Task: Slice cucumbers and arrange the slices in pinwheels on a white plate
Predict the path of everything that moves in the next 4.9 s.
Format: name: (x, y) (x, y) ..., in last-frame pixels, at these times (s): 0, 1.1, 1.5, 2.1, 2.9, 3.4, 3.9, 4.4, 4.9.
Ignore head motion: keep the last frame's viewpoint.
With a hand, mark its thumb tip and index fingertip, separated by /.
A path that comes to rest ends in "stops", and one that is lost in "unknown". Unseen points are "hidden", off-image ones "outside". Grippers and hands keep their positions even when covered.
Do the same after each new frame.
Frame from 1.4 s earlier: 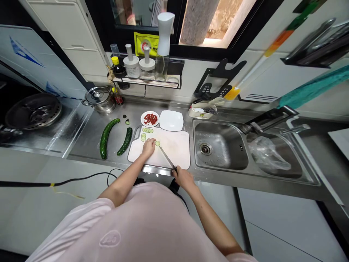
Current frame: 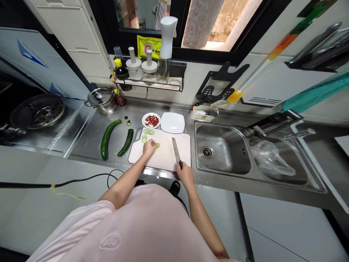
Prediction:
round cucumber slice: (157, 145) (143, 142) (144, 142) hidden hidden (143, 141) hidden hidden hidden
round cucumber slice: (152, 132) (152, 132) (152, 132) (152, 132) (153, 133) (157, 143) stops
left hand: (157, 145)/(155, 145) (141, 143)/(142, 142) (142, 141)/(142, 141) (151, 134)/(151, 130) (153, 134)/(153, 133) (157, 142)/(160, 142) (156, 139)/(158, 139) (155, 142)/(155, 141) (155, 142)/(155, 141)

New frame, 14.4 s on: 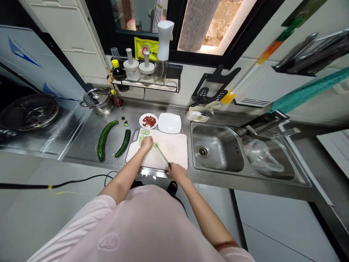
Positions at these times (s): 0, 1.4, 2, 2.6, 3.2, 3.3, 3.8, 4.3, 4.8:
round cucumber slice: (155, 145) (156, 145) (156, 145) (147, 145) (140, 146) (140, 146) (140, 145) hidden hidden
left hand: (153, 142)/(153, 141) (154, 145)/(155, 143) (154, 145)/(154, 144) (146, 145)/(146, 144) (139, 146)/(140, 145) (139, 146)/(140, 145) (140, 144)/(141, 142) (147, 135)/(146, 132) (146, 134)/(147, 132)
right hand: (169, 167)/(171, 168) (178, 166)/(180, 167) (175, 164)/(176, 166) stops

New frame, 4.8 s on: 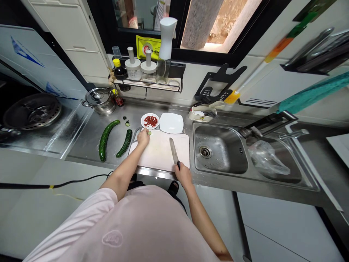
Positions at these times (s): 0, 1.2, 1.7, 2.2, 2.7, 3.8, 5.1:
round cucumber slice: (149, 132) (158, 146) stops
left hand: (148, 135)/(148, 132) (155, 143)/(155, 143) stops
right hand: (176, 165)/(178, 167) (172, 169)/(174, 170) (171, 169)/(173, 171) (173, 170)/(175, 172) (171, 169)/(173, 170) (171, 167)/(173, 168) (173, 172)/(175, 174)

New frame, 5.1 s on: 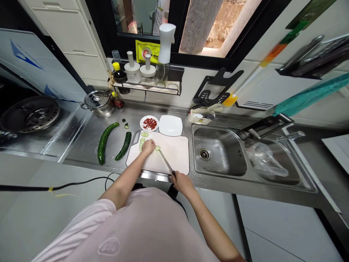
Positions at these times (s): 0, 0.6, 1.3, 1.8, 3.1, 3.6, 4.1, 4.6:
round cucumber slice: (158, 148) (158, 148) (158, 148) (158, 148) (142, 149) (141, 150) hidden hidden
left hand: (155, 146)/(155, 145) (155, 146)/(154, 145) (155, 146)/(154, 145) (155, 145)/(155, 145) (143, 151)/(143, 150) (140, 152)/(140, 151) (143, 141)/(143, 138) (146, 136)/(146, 133)
right hand: (172, 175)/(175, 177) (171, 170)/(172, 172) (171, 171)/(172, 172) (173, 175)/(174, 177) (177, 170)/(179, 174) stops

